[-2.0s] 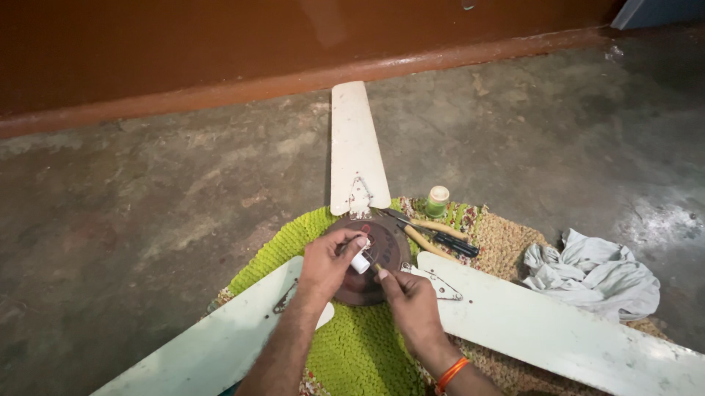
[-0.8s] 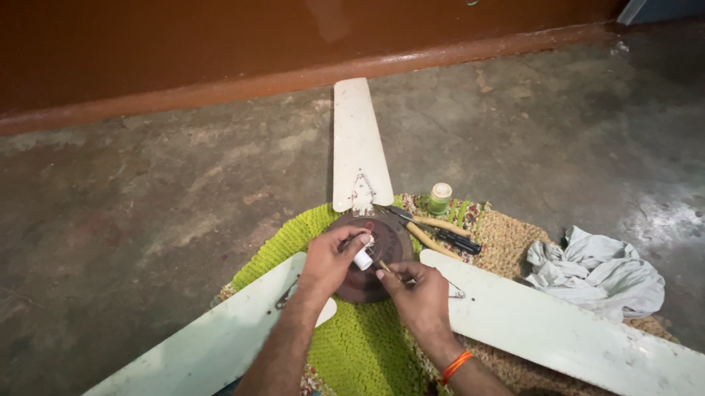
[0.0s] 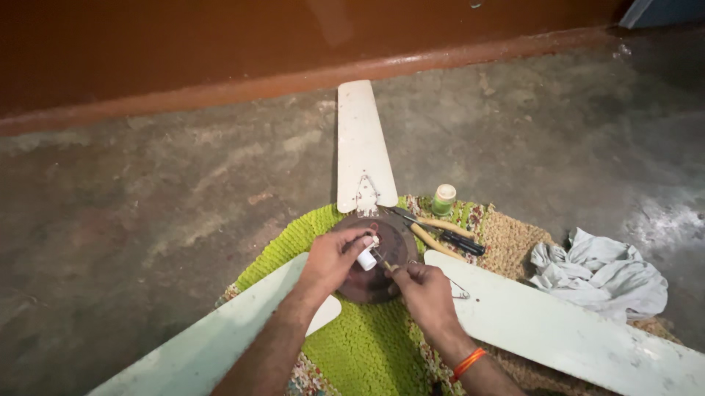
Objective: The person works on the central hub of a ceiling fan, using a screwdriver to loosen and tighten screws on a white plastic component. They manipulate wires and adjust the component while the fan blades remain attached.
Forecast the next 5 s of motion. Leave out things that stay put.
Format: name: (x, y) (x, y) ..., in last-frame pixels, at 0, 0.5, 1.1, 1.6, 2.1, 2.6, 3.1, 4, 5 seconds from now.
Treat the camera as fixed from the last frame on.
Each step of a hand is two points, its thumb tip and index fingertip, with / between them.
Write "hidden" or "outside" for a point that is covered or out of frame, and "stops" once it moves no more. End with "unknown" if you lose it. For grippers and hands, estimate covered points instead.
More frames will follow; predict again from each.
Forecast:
small yellow-handled screwdriver: (388, 265) (388, 265) (389, 267) (389, 264) (390, 265) (402, 263) (398, 250) (390, 244) (390, 242)
right hand: (395, 270)/(390, 278) (391, 272)/(391, 272) (386, 274)/(391, 265) (391, 270)/(392, 265) (394, 268)/(393, 267) (394, 265)/(397, 258) (384, 254)/(381, 257) (378, 251)/(377, 255) (376, 248)/(380, 257)

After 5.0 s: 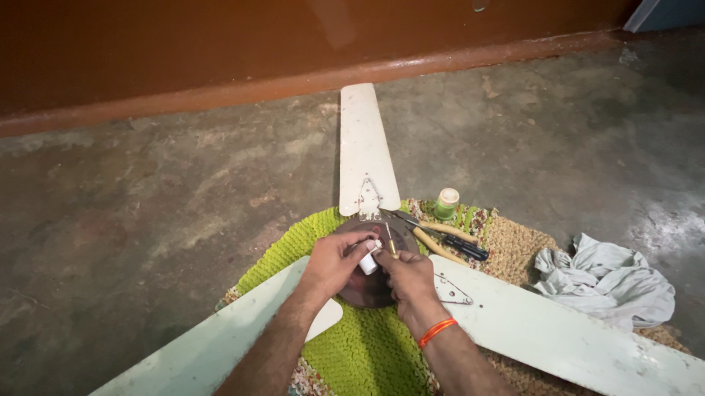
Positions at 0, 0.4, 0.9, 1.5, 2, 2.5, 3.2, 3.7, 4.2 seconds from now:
right hand: (377, 252)/(382, 261) (379, 254)/(382, 262) (377, 253)/(378, 258) (377, 254)/(380, 262) (377, 253)/(381, 257) (378, 253)/(382, 261) (376, 253)/(380, 256) (377, 253)/(382, 252) (379, 249)/(385, 247)

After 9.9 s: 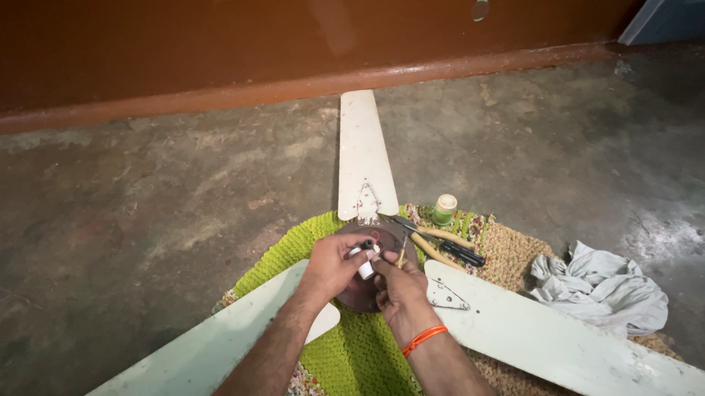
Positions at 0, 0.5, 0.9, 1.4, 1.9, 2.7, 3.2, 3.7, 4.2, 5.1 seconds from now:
small yellow-handled screwdriver: (401, 255) (400, 254) (399, 249) (430, 240) (437, 236) (441, 237) (410, 261) (392, 297) (380, 328) (414, 262)
right hand: (375, 257)/(386, 255) (374, 255)/(384, 252) (377, 252)/(380, 251) (412, 252)/(412, 248) (420, 245)/(417, 239) (424, 243)/(425, 243) (404, 273)/(402, 271) (394, 311)/(390, 308) (392, 332)/(383, 330) (407, 280)/(406, 275)

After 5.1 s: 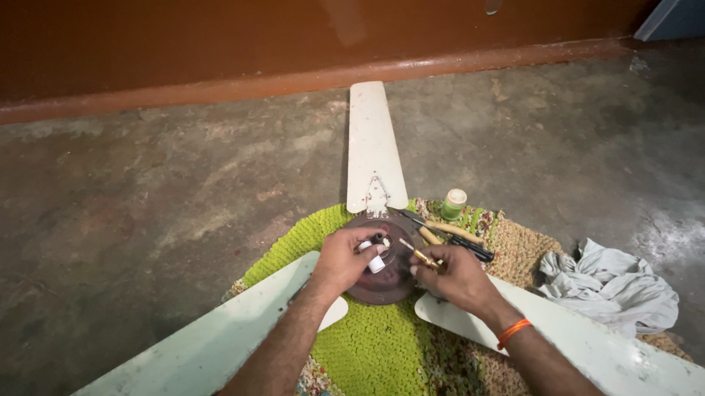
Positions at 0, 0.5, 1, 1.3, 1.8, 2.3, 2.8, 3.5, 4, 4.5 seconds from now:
small yellow-handled screwdriver: (422, 256) (405, 249) (401, 236) (401, 237) (400, 241) (403, 243) (416, 257) (430, 271) (438, 279) (426, 271)
white capacitor with plastic holder: (373, 259) (374, 257) (374, 258) (374, 257) (375, 252) (374, 246) (392, 232) (417, 242) (415, 249) (408, 246)
left hand: (383, 251)/(383, 233) (384, 257)/(383, 229) (379, 255)/(368, 224) (375, 253)/(368, 227) (377, 249)/(368, 226) (373, 237)/(366, 221) (376, 223)/(383, 217) (383, 244)/(385, 231) (396, 250)/(401, 222) (393, 253)/(401, 231)
right hand: (415, 273)/(414, 269) (409, 262)/(404, 233) (412, 259)/(392, 231) (410, 260)/(389, 230) (392, 255)/(388, 233) (397, 250)/(390, 227) (417, 235)/(399, 218) (425, 237)/(418, 243) (423, 248)/(409, 235) (400, 261)/(401, 230)

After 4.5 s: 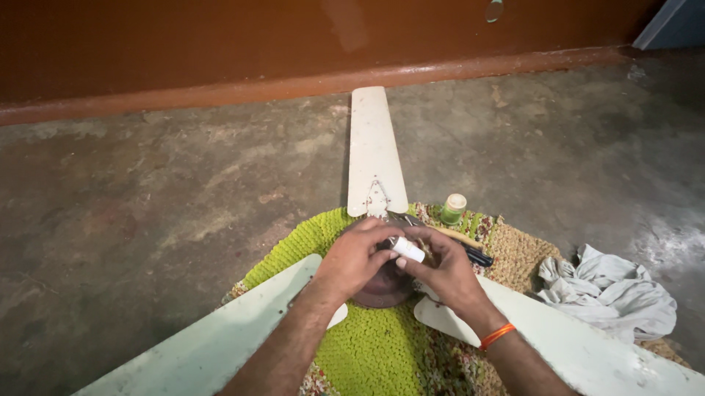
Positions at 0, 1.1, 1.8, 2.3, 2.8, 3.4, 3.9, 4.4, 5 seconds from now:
white capacitor with plastic holder: (408, 250) (402, 250) (405, 244) (403, 239) (403, 241) (405, 253) (408, 255) (406, 240) (406, 232)
left hand: (393, 257)/(401, 235) (390, 256)/(399, 234) (395, 250)/(399, 230) (394, 241)/(391, 227) (396, 253)/(401, 225) (397, 259)/(406, 240) (396, 262)/(405, 241) (394, 249)/(397, 230) (401, 239)/(399, 223)
right hand: (400, 264)/(401, 234) (413, 254)/(404, 246) (405, 256)/(401, 238) (403, 252)/(404, 238) (416, 245)/(406, 239) (419, 248)/(413, 254) (419, 247)/(407, 252) (402, 253)/(399, 246) (410, 245)/(407, 253)

